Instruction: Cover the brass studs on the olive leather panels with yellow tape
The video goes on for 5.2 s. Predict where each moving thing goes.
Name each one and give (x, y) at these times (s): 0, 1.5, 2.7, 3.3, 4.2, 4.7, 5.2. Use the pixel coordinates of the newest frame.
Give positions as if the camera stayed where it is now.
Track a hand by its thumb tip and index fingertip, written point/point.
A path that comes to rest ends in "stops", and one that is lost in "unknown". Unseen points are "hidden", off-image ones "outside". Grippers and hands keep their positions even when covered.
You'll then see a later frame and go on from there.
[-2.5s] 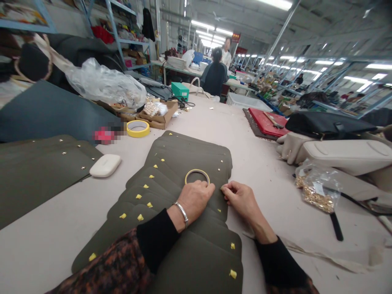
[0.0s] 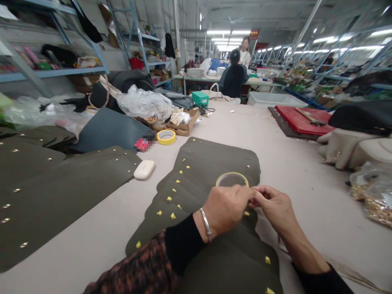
thin yellow tape roll: (232, 184) (214, 180) (217, 183) (230, 172) (233, 177) (231, 178) (223, 177)
left hand: (244, 194)/(241, 194) (226, 193)/(228, 194) (226, 196)/(231, 193) (241, 179)/(249, 164) (242, 186)/(245, 170) (244, 190)/(250, 179) (238, 184)/(236, 188)
right hand: (249, 190)/(248, 193) (245, 206)/(243, 209) (242, 205)/(247, 209) (253, 203)/(245, 196) (251, 191)/(245, 187) (252, 190)/(247, 191) (244, 184)/(242, 187)

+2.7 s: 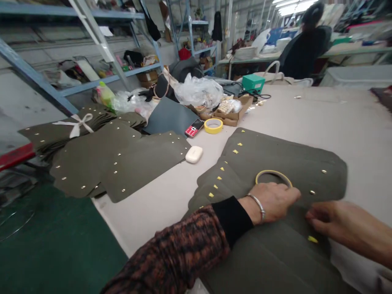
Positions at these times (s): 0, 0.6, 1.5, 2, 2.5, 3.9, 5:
thin yellow tape roll: (274, 183) (308, 174) (306, 180) (302, 182) (288, 178) (277, 176) hidden
left hand: (287, 201)/(294, 199) (328, 187)/(349, 169) (321, 195)/(332, 175) (326, 202)/(339, 189) (314, 191)/(309, 195) (297, 192)/(296, 195) unknown
right hand: (310, 218)/(319, 225) (336, 221)/(320, 209) (336, 206)/(323, 198) (342, 205)/(330, 203) (326, 193)/(320, 196) (320, 196)/(310, 195) unknown

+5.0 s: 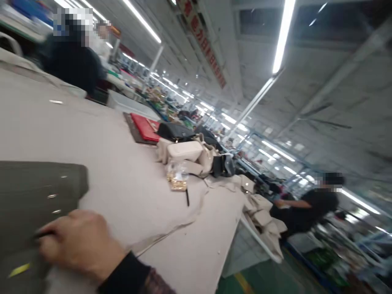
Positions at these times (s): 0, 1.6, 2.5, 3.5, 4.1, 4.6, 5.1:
thin yellow tape roll: hidden outside outside outside outside outside (3, 245)

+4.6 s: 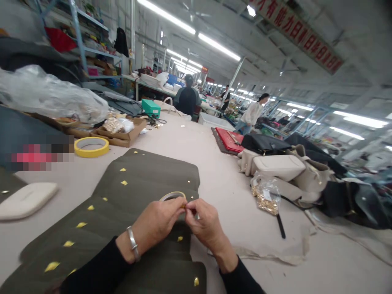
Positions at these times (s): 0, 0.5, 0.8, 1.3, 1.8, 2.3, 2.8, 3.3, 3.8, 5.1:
thin yellow tape roll: (173, 201) (174, 198) (167, 196) (167, 196) (166, 199) (165, 196) (171, 196) (167, 197) (164, 191) (160, 193)
left hand: (183, 208)/(187, 208) (185, 209)/(184, 214) (177, 208)/(179, 210) (178, 209)/(179, 213) (178, 210)/(178, 213) (177, 207)/(178, 209) (181, 206)/(188, 188) (180, 203)/(178, 206) (174, 201)/(175, 202) (170, 203)/(174, 205)
right hand: (193, 209)/(188, 211) (194, 197)/(194, 200) (197, 196)/(198, 202) (193, 197)/(192, 197) (195, 200)/(191, 200) (190, 216)/(191, 222) (188, 204)/(183, 202) (188, 204)/(185, 206) (188, 203)/(189, 207) (188, 205)/(184, 208)

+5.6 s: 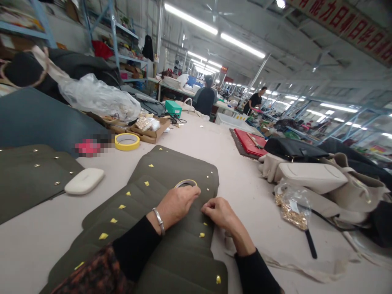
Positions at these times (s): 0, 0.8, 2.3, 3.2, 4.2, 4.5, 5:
thin yellow tape roll: (186, 187) (193, 192) (186, 191) (184, 190) (177, 189) (188, 191) (189, 190)
left hand: (196, 196)/(199, 197) (201, 200)/(204, 199) (196, 203)/(198, 205) (197, 201)/(197, 202) (190, 195)/(191, 197) (195, 197)/(203, 192) (197, 200)/(204, 186)
right hand: (205, 209)/(203, 214) (209, 201)/(204, 204) (211, 189)/(217, 183) (210, 201)/(207, 200) (206, 204)/(202, 203) (213, 193)/(209, 191) (205, 198)/(200, 200)

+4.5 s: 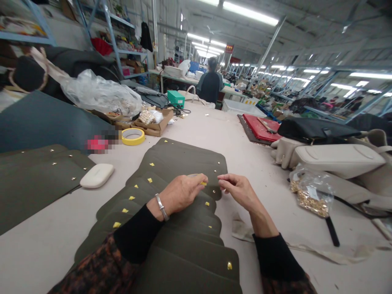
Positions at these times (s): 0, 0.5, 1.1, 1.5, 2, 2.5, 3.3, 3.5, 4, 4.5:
left hand: (202, 187)/(209, 181) (204, 189)/(210, 175) (208, 190)/(206, 194) (199, 192)/(202, 193) (201, 192)/(202, 195) (198, 190)/(200, 191) (207, 189)/(211, 171) (209, 191)/(212, 176) (203, 186)/(202, 190) (203, 195)/(204, 197)
right hand: (220, 182)/(216, 180) (212, 187)/(207, 189) (211, 182)/(212, 186) (215, 191)/(217, 196) (215, 191)/(214, 195) (218, 193)/(215, 194) (215, 186)/(210, 182) (213, 189)/(208, 190) (211, 187)/(208, 189) (219, 179)/(218, 180)

